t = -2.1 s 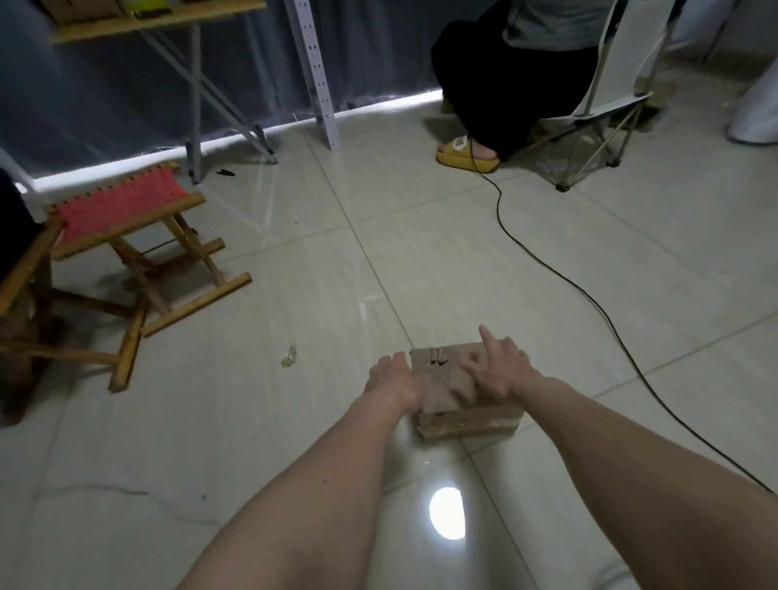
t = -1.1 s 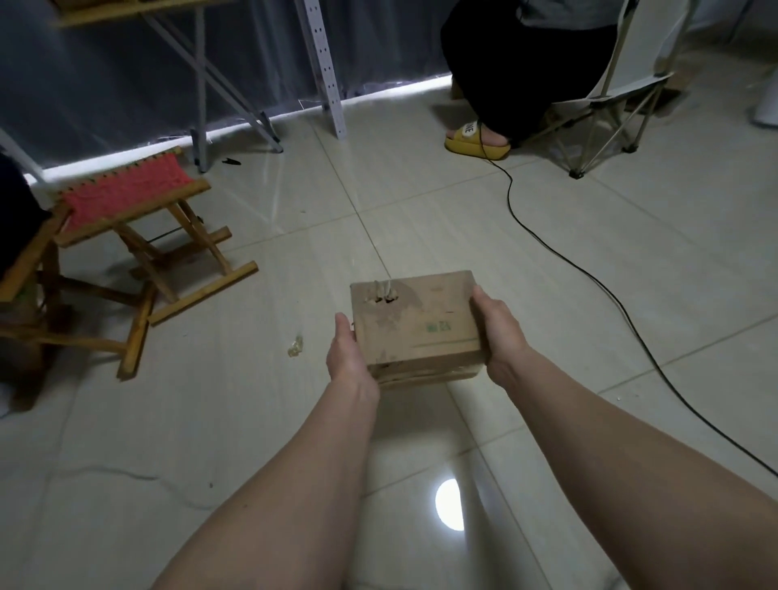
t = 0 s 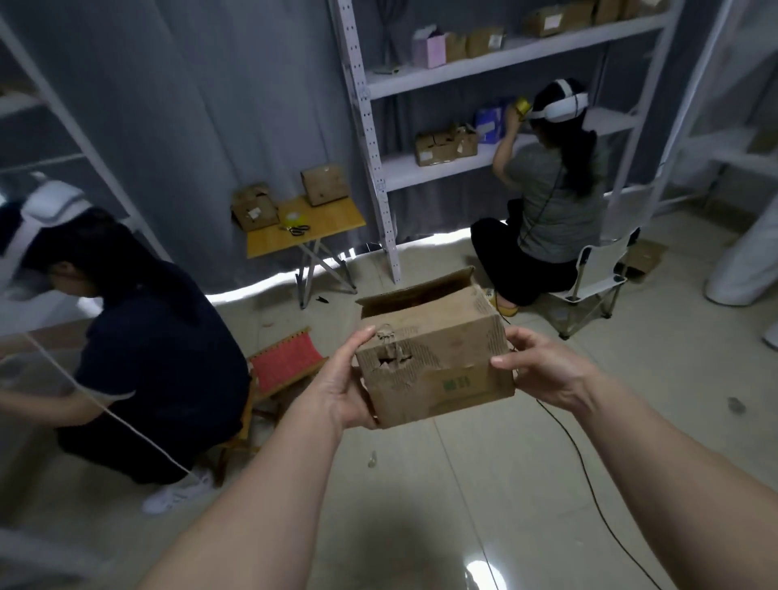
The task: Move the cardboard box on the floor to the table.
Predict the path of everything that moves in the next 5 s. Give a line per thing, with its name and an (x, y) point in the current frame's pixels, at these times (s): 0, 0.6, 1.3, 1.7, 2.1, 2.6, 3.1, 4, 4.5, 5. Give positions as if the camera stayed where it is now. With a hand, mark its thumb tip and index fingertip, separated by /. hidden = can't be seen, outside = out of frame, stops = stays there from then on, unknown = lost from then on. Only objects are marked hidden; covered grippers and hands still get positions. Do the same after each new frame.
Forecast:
cardboard box with green print: (434, 353) (401, 279) (224, 288) (208, 254) (327, 183) (379, 150) (373, 135) (348, 114) (347, 110) (326, 120)
left hand: (387, 330)/(400, 351) (340, 290)/(349, 275) (144, 327)/(232, 279) (150, 298)/(220, 257) (277, 172)/(310, 193) (339, 129)/(358, 158) (351, 140)/(352, 166) (341, 149)/(318, 90) (344, 137)/(322, 91) (315, 122)/(305, 141)
right hand: (492, 369)/(485, 340) (481, 228)/(455, 254) (345, 222)/(338, 258) (284, 197)/(300, 241) (379, 154)/(386, 186) (414, 130)/(411, 158) (399, 119)/(395, 144) (374, 126)/(368, 145) (370, 115)/(361, 128) (352, 107)/(354, 125)

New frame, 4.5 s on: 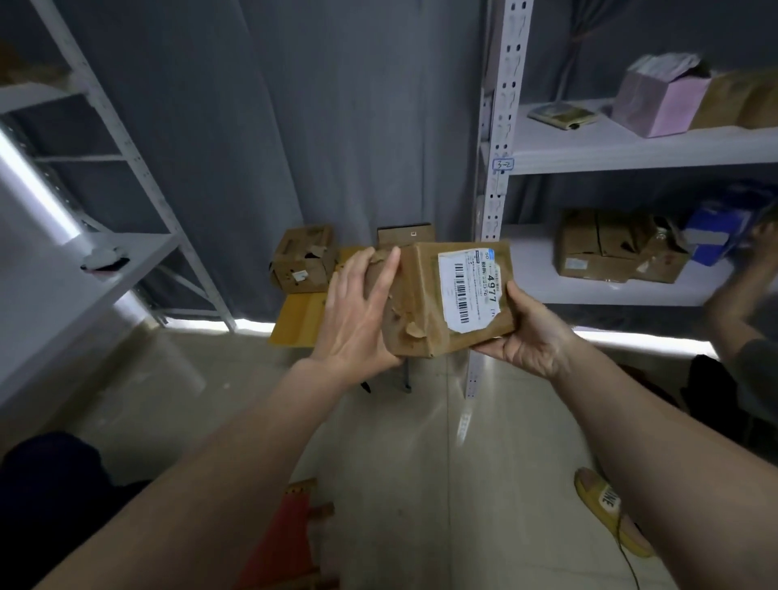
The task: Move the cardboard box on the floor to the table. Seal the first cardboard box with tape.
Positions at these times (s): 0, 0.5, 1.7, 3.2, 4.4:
cardboard box with green print: (447, 298) (404, 268) (358, 183) (287, 267) (353, 298)
left hand: (422, 350)/(396, 246) (379, 264)/(359, 269) (327, 200)/(328, 197) (265, 251)/(283, 252) (330, 265)/(332, 276)
right hand: (501, 284)/(474, 296) (469, 229)/(463, 249) (383, 166)/(369, 184) (313, 253)/(307, 270) (360, 263)/(358, 274)

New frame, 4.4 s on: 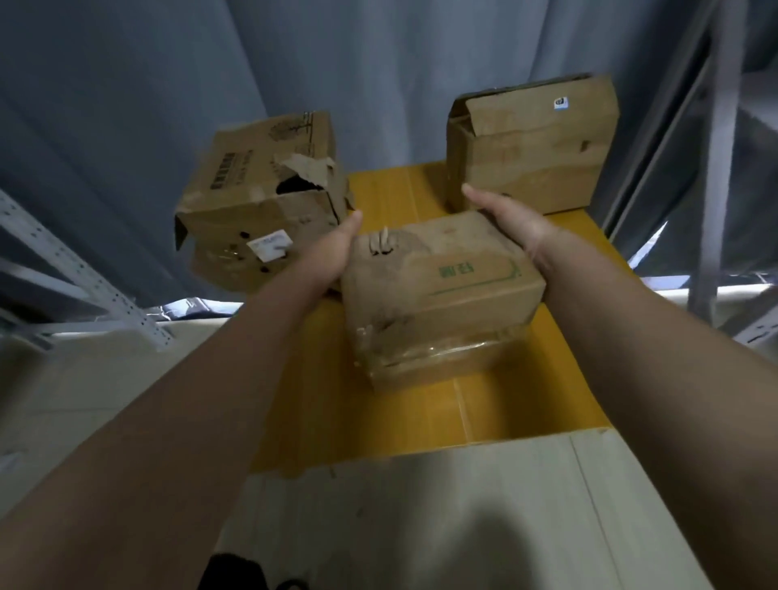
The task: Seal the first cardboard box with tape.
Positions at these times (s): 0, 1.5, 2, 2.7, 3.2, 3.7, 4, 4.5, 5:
cardboard box with green print: (440, 296) (457, 333) (453, 338) (448, 346) (434, 339) (422, 333) (433, 337) (441, 325) (466, 311)
yellowish roll of packing tape: (462, 254) (462, 254) (462, 254) (462, 254) (462, 254) (462, 254) (462, 254) (495, 255) (552, 239)
left hand: (361, 207)/(363, 239) (334, 235)/(377, 270) unknown
right hand: (458, 189)/(450, 223) (528, 213)/(503, 228) unknown

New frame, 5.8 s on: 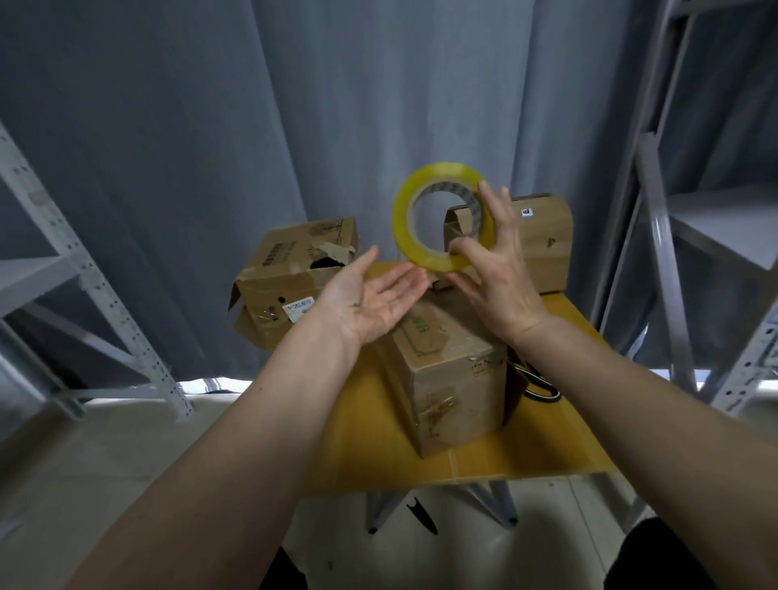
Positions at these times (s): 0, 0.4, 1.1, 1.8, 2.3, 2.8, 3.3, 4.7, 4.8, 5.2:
cardboard box with green print: (444, 365) (444, 365) (444, 365) (444, 365) (444, 365) (444, 365) (444, 365) (425, 376) (427, 374) (434, 374)
yellowish roll of packing tape: (444, 217) (428, 231) (461, 224) (504, 225) (490, 225) (507, 230) (497, 238) (468, 240) (477, 243) (445, 247)
left hand: (389, 247)/(419, 272) (398, 275)/(399, 271) (389, 254)/(395, 248) (452, 237)/(443, 238) (419, 248)/(415, 253) (399, 244)/(387, 252) (396, 257)/(392, 266) (387, 277)/(392, 282) (402, 288)/(407, 291) (376, 300)/(380, 302)
right hand: (445, 270)/(457, 262) (436, 284)/(443, 267) (478, 226)/(488, 210) (494, 217)/(469, 224) (479, 231)/(489, 224) (499, 225)/(514, 230) (485, 249)/(481, 255) (472, 237)/(474, 244) (483, 241)/(488, 246) (455, 234)/(455, 246)

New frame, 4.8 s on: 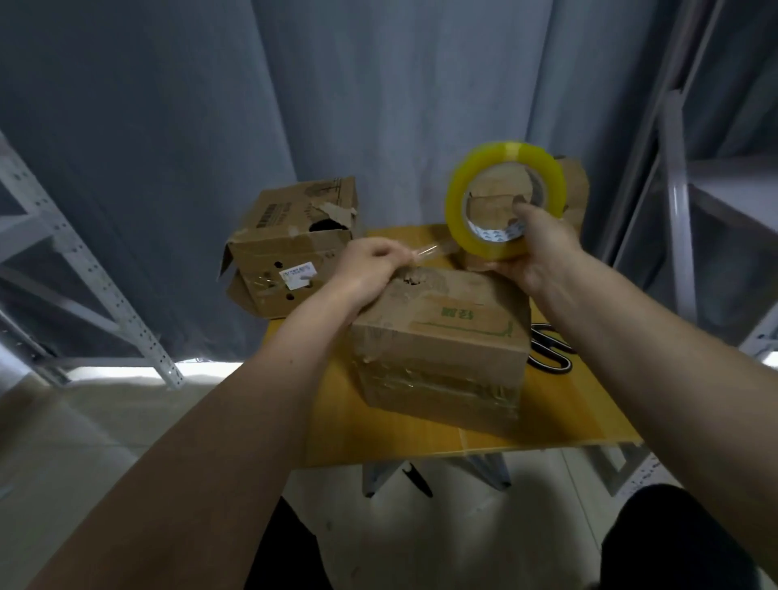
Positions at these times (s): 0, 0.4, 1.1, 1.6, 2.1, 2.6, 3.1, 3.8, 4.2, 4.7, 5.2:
yellowish roll of packing tape: (506, 201) (471, 204) (446, 219) (468, 215) (428, 231) (436, 233) (442, 232) (441, 231) (474, 226) (474, 228) (465, 230)
left hand: (415, 252)/(420, 256) (386, 265)/(390, 268) (331, 281)/(341, 286) (350, 277)/(359, 294) (332, 293)/(347, 308) (348, 343)/(352, 354) (444, 294)/(399, 279) (444, 296)/(394, 263) (445, 299)/(393, 254) (467, 315)/(428, 268) (463, 343)/(437, 279)
right hand: (503, 202)/(507, 208) (474, 193)/(474, 206) (457, 204)/(455, 200) (476, 197)/(477, 208) (443, 208)/(450, 206) (447, 220)/(452, 215) (440, 242)/(459, 218) (450, 225)/(450, 217) (491, 221)/(488, 220) (476, 234)/(489, 226) (471, 234)/(476, 228)

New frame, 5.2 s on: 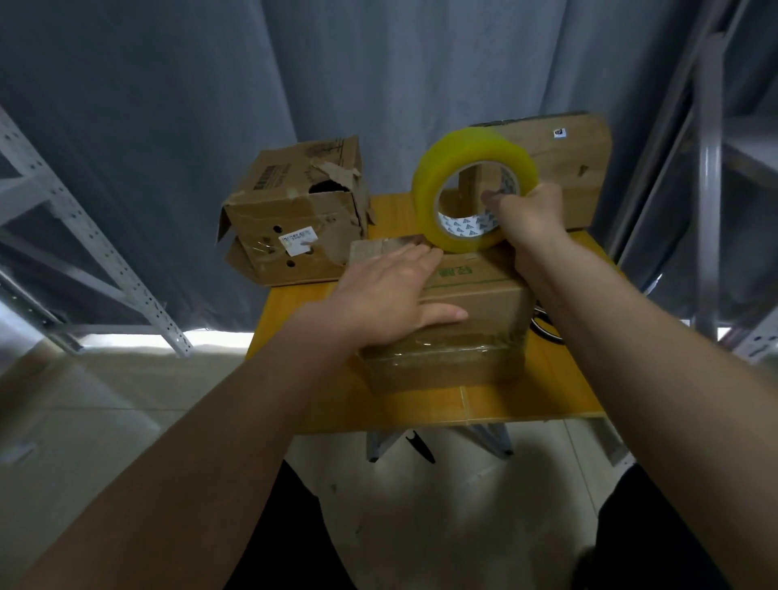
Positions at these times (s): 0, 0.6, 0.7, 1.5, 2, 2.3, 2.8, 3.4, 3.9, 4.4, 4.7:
cardboard box with green print: (441, 314) (428, 309) (428, 310) (427, 306) (427, 307) (428, 306) (430, 304) (436, 297) (485, 295) stops
yellowish roll of packing tape: (474, 190) (461, 188) (460, 188) (465, 189) (524, 185) (541, 196) (538, 260) (541, 228) (456, 164) (455, 159) (487, 149)
left hand: (468, 310)/(443, 244) (456, 326)/(400, 239) (456, 326)/(416, 240) (470, 319)/(417, 231) (468, 319)/(410, 224) (468, 321)/(410, 225) (468, 325)/(434, 225) (512, 295)/(485, 189) (485, 285)/(414, 217) (479, 260)/(416, 208) (480, 263)/(415, 196)
right hand: (481, 194)/(487, 187) (471, 199)/(473, 188) (472, 198)/(475, 191) (474, 187)/(472, 184) (530, 182)/(531, 172) (546, 191)/(546, 180) (527, 268)/(539, 270) (511, 254)/(506, 250) (472, 163)/(471, 161) (476, 144)/(509, 122) (509, 126)/(545, 104)

